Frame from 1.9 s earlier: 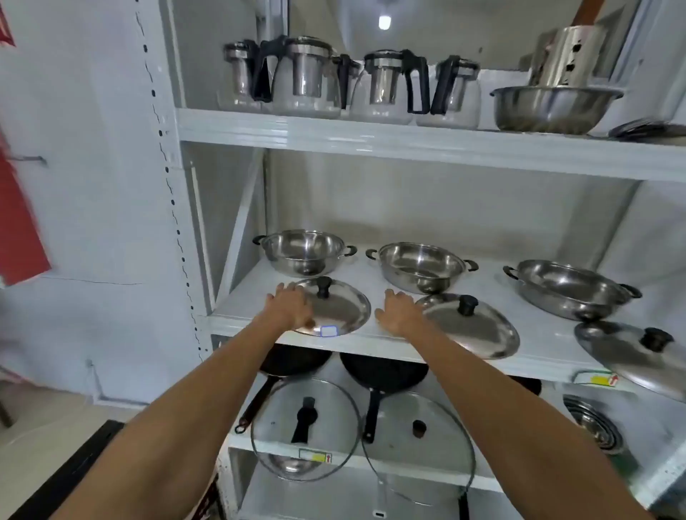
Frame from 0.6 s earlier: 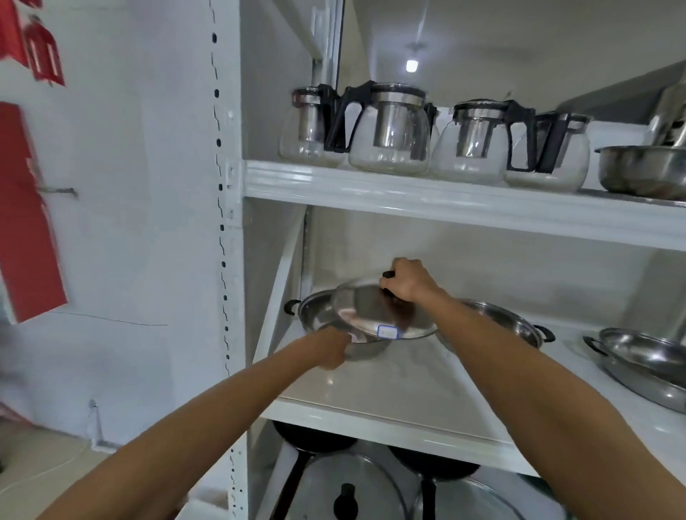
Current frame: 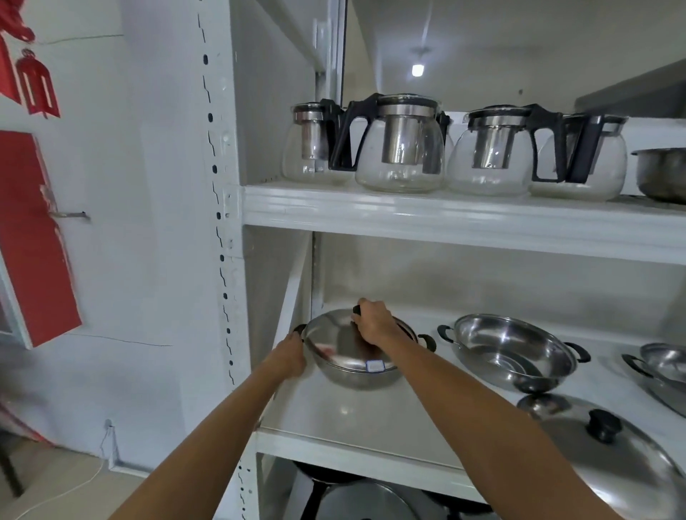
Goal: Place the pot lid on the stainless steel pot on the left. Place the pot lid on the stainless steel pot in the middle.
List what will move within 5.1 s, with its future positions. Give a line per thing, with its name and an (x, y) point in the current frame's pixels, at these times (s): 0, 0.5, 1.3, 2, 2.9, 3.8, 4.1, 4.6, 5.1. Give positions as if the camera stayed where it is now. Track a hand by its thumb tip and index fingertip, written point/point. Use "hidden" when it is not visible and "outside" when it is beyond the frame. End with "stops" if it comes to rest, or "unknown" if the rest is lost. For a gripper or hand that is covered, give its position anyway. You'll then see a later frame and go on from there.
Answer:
steel lid with black knob: (606, 456) (606, 456) (606, 456) (649, 475) (613, 393) (540, 375) (537, 375) (529, 372) (537, 371)
two-handled stainless steel pot: (512, 352) (512, 352) (512, 352) (512, 352) (532, 390) stops
left hand: (293, 355)/(297, 334) (308, 350)/(314, 329) (416, 338)/(424, 304) (530, 389)/(529, 389) (487, 380)/(485, 369) (489, 379)/(483, 363) (489, 393)/(484, 375) (487, 401)/(482, 358) (531, 393)/(522, 347)
right hand: (353, 314)/(362, 314) (368, 313)/(371, 316) (522, 349)/(524, 345) (609, 415)/(628, 430) (593, 345)/(595, 340) (530, 338)/(538, 337) (526, 345)/(532, 339) (525, 345)/(530, 342) (544, 351)/(552, 339)

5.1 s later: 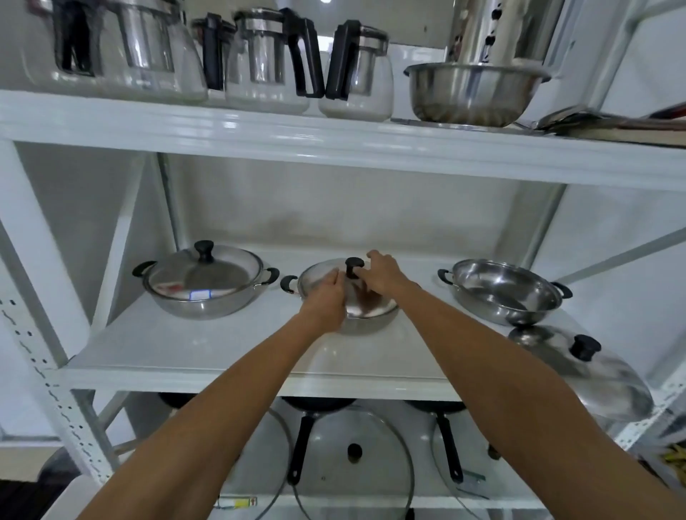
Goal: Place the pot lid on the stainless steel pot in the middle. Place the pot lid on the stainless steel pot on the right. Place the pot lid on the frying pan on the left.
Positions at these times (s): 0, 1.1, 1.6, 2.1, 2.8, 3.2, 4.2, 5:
steel lid with black knob: (584, 372) (585, 373) (635, 353) (563, 305) (521, 303) (525, 304) (530, 337) hidden
two-handled stainless steel pot: (505, 291) (505, 291) (508, 301) (505, 310) (507, 320) (498, 322) (491, 301) (491, 301)
left hand: (339, 304)/(338, 266) (498, 323)/(505, 314) (503, 338)/(504, 336) (475, 307)/(470, 281) (455, 302)/(450, 291) (448, 304)/(442, 296) (321, 408)/(329, 396) (178, 471)/(181, 439)
right hand: (356, 268)/(370, 258) (584, 347)/(588, 339) (621, 327)/(637, 327) (555, 275)/(569, 276) (502, 277)/(512, 279) (510, 280)/(513, 284) (377, 393)/(383, 383) (226, 469)/(241, 452)

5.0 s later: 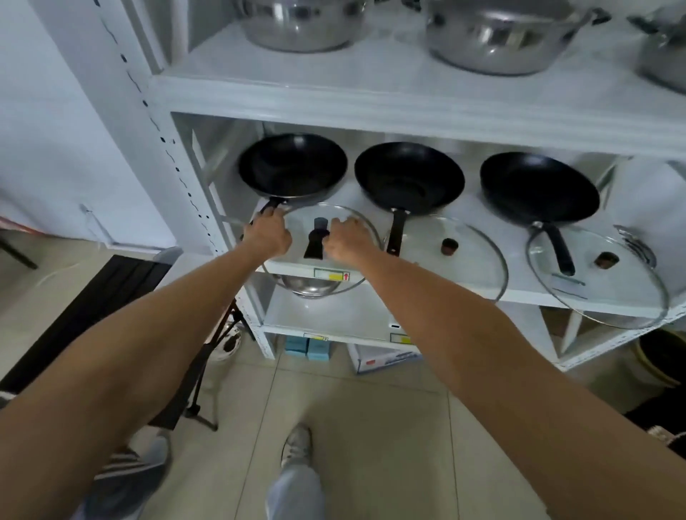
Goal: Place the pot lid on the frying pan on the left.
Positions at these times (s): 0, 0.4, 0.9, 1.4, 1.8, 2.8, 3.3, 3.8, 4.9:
glass lid with black handle: (319, 249) (321, 252) (316, 267) (313, 282) (312, 295) (295, 196) stops
black frying pan with reddish-brown handle: (293, 166) (289, 169) (287, 168) (285, 170) (286, 173) (289, 192) (289, 193) (294, 195) (296, 196)
left hand: (282, 232)/(279, 208) (265, 242)/(266, 216) (251, 247)/(257, 229) (250, 244)/(259, 220) (243, 253)/(254, 228) (264, 277)/(263, 250) (267, 282)/(266, 255) (264, 273)/(261, 245) (358, 228)/(346, 207)
right hand: (327, 235)/(338, 226) (305, 249)/(317, 236) (301, 262)/(319, 249) (301, 283)/(319, 262) (310, 300)/(318, 279) (277, 187)/(285, 187) (278, 182)/(287, 180) (284, 185)/(289, 184) (377, 185)/(387, 170)

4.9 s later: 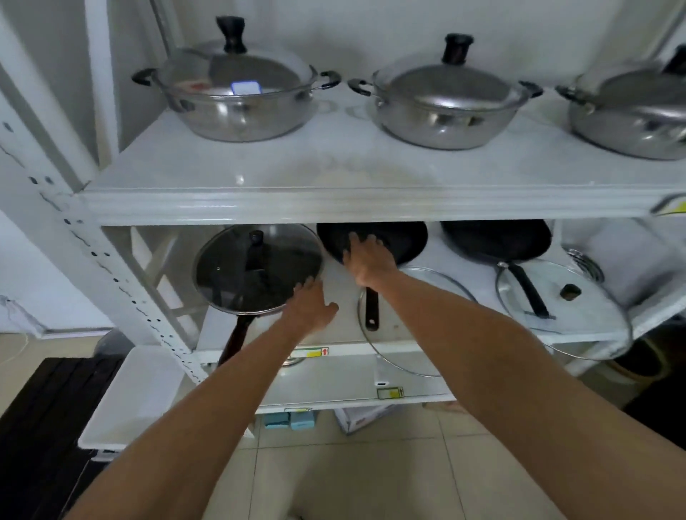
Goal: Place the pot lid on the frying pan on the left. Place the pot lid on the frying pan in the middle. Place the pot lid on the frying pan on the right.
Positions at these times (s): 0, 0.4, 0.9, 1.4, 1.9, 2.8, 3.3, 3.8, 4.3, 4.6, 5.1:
glass lid with brown knob: (418, 322) (418, 322) (426, 320) (449, 327) (448, 281) (394, 263) stops
glass lid with brown knob: (564, 308) (564, 308) (564, 308) (564, 308) (564, 308) (564, 308) (564, 308) (564, 308) (554, 308) (548, 312) (551, 327)
black frying pan with black handle: (373, 240) (375, 237) (374, 240) (376, 242) (382, 257) (391, 264) stops
left hand: (335, 303)/(317, 278) (386, 303)/(380, 282) (378, 311)/(374, 284) (365, 310)/(365, 282) (394, 349)/(389, 324) (411, 354)/(409, 320) (409, 353)/(408, 321) (416, 345)/(411, 332) (518, 307)/(494, 284) (541, 298)/(525, 270) (504, 294)/(502, 265)
right hand: (348, 253)/(355, 235) (435, 300)/(443, 277) (427, 307)/(424, 300) (455, 314)/(453, 304) (453, 267)/(453, 253) (391, 245)/(393, 241) (391, 244)/(391, 242) (412, 250)/(411, 239) (589, 292)/(589, 277) (568, 299)/(571, 283) (586, 306)/(583, 299)

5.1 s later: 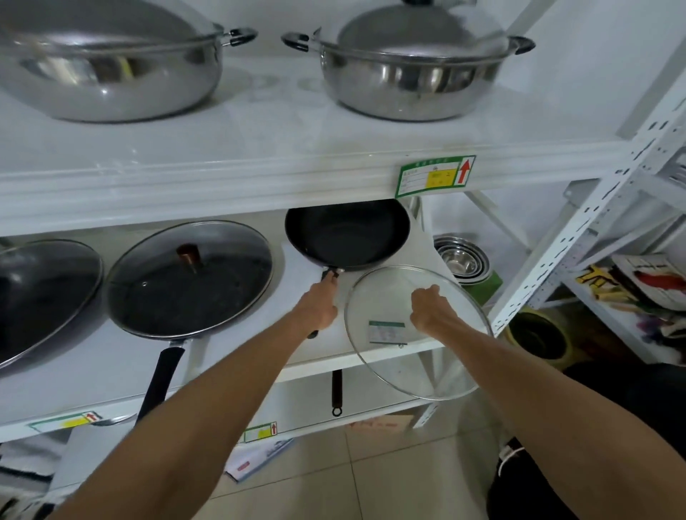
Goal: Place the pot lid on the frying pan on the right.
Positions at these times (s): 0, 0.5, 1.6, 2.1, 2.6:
glass lid with brown knob: (418, 331) (447, 319) (369, 254) (362, 251) (360, 253)
black frying pan with black handle: (347, 233) (344, 239) (355, 255) stops
left hand: (331, 306)/(333, 270) (354, 328)/(346, 301) (373, 365)/(363, 317) (379, 362)/(369, 319) (380, 361)/(374, 326)
right hand: (421, 310)/(422, 301) (456, 285)/(463, 287) (361, 232)/(366, 223) (356, 227)/(357, 220) (356, 235)/(354, 225)

